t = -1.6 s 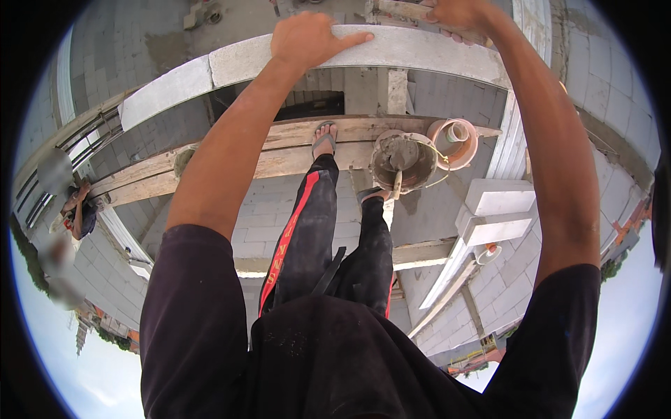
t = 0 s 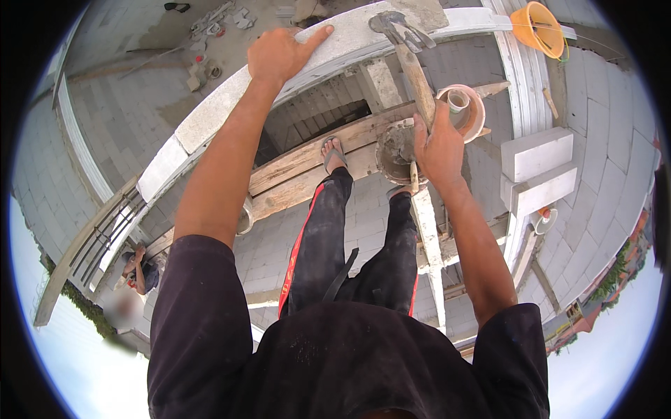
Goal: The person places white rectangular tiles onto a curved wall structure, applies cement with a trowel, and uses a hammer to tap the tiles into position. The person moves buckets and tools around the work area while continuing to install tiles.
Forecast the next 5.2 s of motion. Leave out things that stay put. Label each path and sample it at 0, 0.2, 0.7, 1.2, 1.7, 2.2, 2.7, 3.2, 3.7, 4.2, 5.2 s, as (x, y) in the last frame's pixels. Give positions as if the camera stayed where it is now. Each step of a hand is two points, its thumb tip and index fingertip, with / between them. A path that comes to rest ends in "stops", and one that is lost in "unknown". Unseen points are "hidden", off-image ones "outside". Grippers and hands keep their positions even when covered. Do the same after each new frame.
claw hammer with wooden handle: (413, 69) (412, 73) (404, 67) (405, 62) (273, 115) (234, 134) (234, 135) (228, 145) (230, 151) (396, 53) (388, 59)
left hand: (331, 35)/(298, 39) (331, 35)/(298, 38) (329, 36)/(297, 38) (321, 38)/(299, 36) (200, 123)/(197, 114) (200, 123)/(197, 112) (199, 122)/(196, 113) (189, 124)/(192, 113) (188, 127)/(191, 116) (329, 32)/(294, 31) (328, 35)/(290, 33)
right hand: (414, 116)/(431, 105) (413, 125)/(429, 112) (410, 116)/(426, 106) (409, 114)/(425, 102) (299, 161)/(305, 141) (274, 162)/(273, 142) (277, 165)/(275, 144) (270, 177)/(268, 159) (274, 177)/(279, 164) (392, 108)/(415, 93) (389, 112)/(410, 105)

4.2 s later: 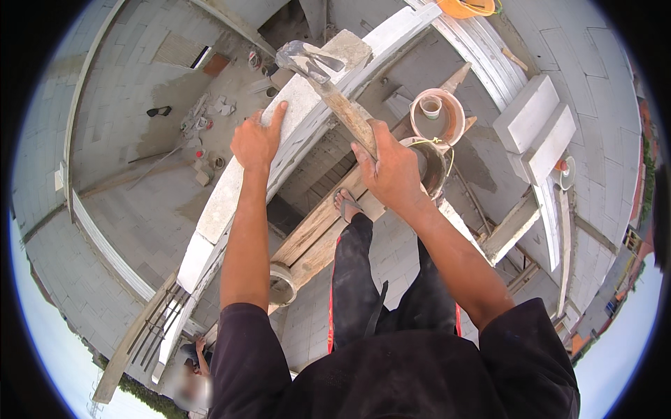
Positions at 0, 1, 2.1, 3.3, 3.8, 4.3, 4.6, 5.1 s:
claw hammer with wooden handle: (338, 103) (335, 110) (351, 164) (255, 205) (323, 193) (314, 131) (298, 147) (400, 226)
left hand: (286, 106)/(261, 114) (286, 109)/(259, 117) (226, 178)/(223, 174) (214, 203)/(212, 201) (261, 134)/(246, 129) (271, 134)/(248, 137) stops
right hand: (356, 150)/(369, 128) (356, 154)/(371, 140) (365, 203)/(376, 191) (291, 230)/(298, 217) (344, 232)/(356, 220) (332, 168)/(348, 160) (321, 185)/(336, 168) (408, 257)/(419, 249)

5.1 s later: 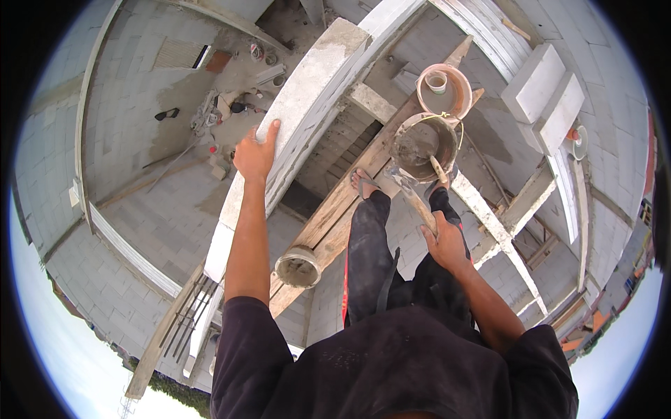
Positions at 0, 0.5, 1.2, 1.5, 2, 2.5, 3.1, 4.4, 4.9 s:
claw hammer with wooden handle: (414, 199) (344, 168) (290, 132) (335, 147) (435, 222) (268, 159) (427, 195) (559, 130) (559, 130)
left hand: (279, 123)/(256, 127) (266, 137)/(252, 132) (263, 140)/(250, 137) (267, 137)/(252, 136) (243, 163)/(233, 159) (242, 195)/(228, 184) (237, 194)/(225, 185) (405, 209)/(383, 194) (364, 218)/(352, 221)
right hand: (424, 228)/(434, 220) (368, 200)/(377, 182) (325, 167)/(338, 148) (363, 182)/(372, 166) (446, 246)/(454, 240) (310, 183)/(314, 168) (432, 223)/(440, 219) (459, 165)/(467, 160) (461, 124)/(460, 127)

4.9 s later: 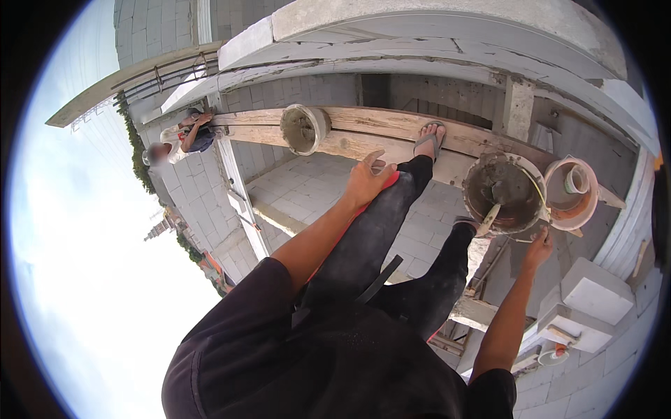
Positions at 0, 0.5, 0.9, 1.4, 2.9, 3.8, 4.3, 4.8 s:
dark mortar bucket with yellow handle and trowel: (504, 193) (504, 193) (502, 194) (504, 197) (509, 356) hidden hidden hidden
pale mortar bucket with wire handle: (304, 129) (305, 126) (301, 132) (309, 142) (309, 214) (325, 147) (322, 165) (386, 168)
left hand: (395, 167)/(383, 155) (327, 141)/(315, 144) (319, 143)/(308, 144) (290, 141)/(291, 148) (286, 205)/(275, 208) (299, 148)/(294, 157) (304, 162)/(302, 166) (354, 172)/(349, 168)
right hand: (545, 228)/(541, 226) (547, 243)/(558, 253) (482, 220)/(493, 228) (534, 234)/(548, 246) (506, 386)/(497, 385) unknown

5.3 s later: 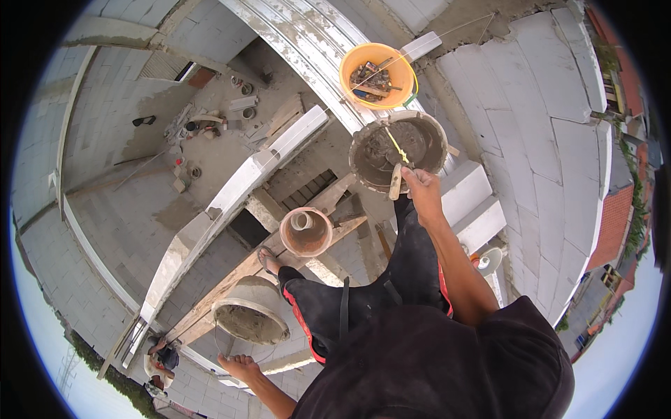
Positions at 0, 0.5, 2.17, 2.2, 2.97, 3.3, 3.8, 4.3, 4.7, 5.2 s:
dark mortar bucket with yellow handle and trowel: (398, 152) (426, 135) (418, 130) (418, 130) (418, 130) (418, 130) (413, 128) (371, 79) (365, 75) (365, 75)
pale mortar bucket with wire handle: (252, 312) (296, 251) (327, 237) (329, 238) (346, 223) (331, 208) (337, 232) (336, 228) (353, 215) (412, 167)
orange bucket of metal hardware: (377, 76) (377, 76) (381, 76) (378, 77) (323, 27) stops
left hand: (217, 355)/(232, 363) (263, 290)/(275, 308) (337, 264)/(343, 278) (339, 267)/(344, 281) (326, 252)/(326, 270) (318, 245)/(316, 265) (321, 265)/(325, 283) (323, 264)/(327, 282) (339, 245)/(338, 264) (398, 188)/(398, 208)
right hand: (404, 169)/(405, 185) (446, 130)/(447, 138) (383, 102)/(380, 102) (381, 102)/(379, 102) (390, 159)/(394, 149) (449, 179)/(465, 174) (414, 113)/(418, 121) (369, 81)/(375, 75) (409, 242)/(426, 220) (426, 209)/(435, 189)

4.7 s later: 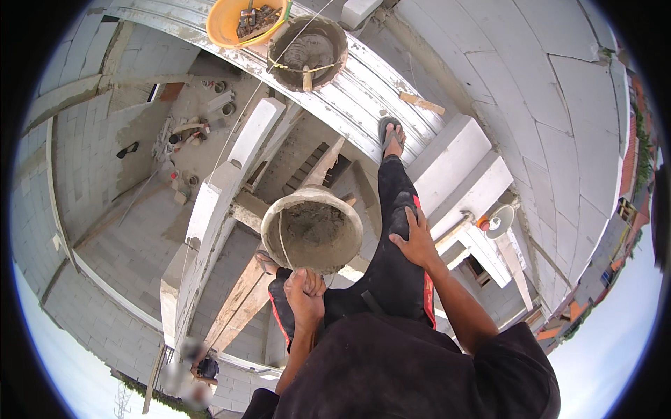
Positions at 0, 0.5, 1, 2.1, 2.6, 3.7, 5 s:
pale mortar bucket with wire handle: (311, 230) (365, 164) (552, 69) (564, 64) (554, 25) (517, 42) (592, 117)
left hand: (301, 269)/(304, 288) (346, 201)/(348, 227) (564, 117)/(562, 169) unknown
right hand: (393, 237)/(410, 207) (406, 196)/(415, 169) (474, 205)/(464, 206) (512, 207)/(491, 219) (560, 247)/(554, 235) (558, 250)/(552, 245) (500, 231)/(488, 227)

